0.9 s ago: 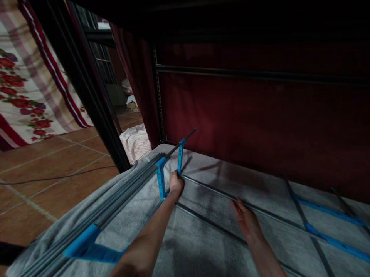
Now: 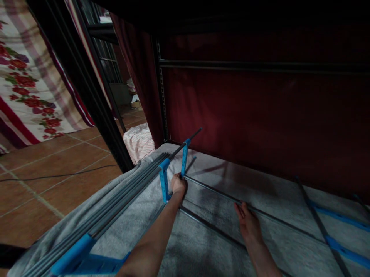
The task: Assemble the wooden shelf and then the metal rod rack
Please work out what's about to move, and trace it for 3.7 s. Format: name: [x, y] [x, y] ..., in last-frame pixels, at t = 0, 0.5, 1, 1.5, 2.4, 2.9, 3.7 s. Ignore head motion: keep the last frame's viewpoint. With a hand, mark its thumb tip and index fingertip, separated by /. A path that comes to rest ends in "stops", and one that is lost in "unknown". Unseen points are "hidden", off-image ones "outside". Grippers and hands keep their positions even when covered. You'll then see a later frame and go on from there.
grey metal rod: [247, 207] [248, 206] [248, 206] [247, 207] [243, 204] [244, 202] [235, 195]
right hand: [243, 204]/[244, 204] [243, 203]/[244, 203] [243, 205]/[243, 205] [241, 202]/[241, 203] [232, 202]/[228, 200] [232, 199]/[227, 197] [231, 206]/[228, 199]

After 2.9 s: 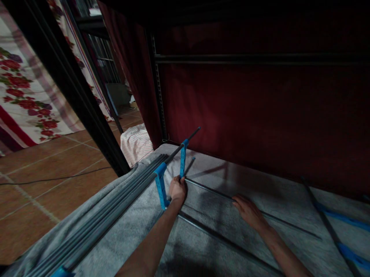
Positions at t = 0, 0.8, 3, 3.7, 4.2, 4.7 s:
grey metal rod: [247, 205] [238, 198] [226, 189] stops
grey metal rod: [225, 242] [225, 242] [227, 229] [225, 230] stops
rack side frame with blue brackets: [161, 188] hidden [157, 180] stops
rack side frame with blue brackets: [356, 260] [356, 260] outside outside outside hidden
right hand: [235, 204]/[230, 201] [234, 212]/[231, 204] unknown

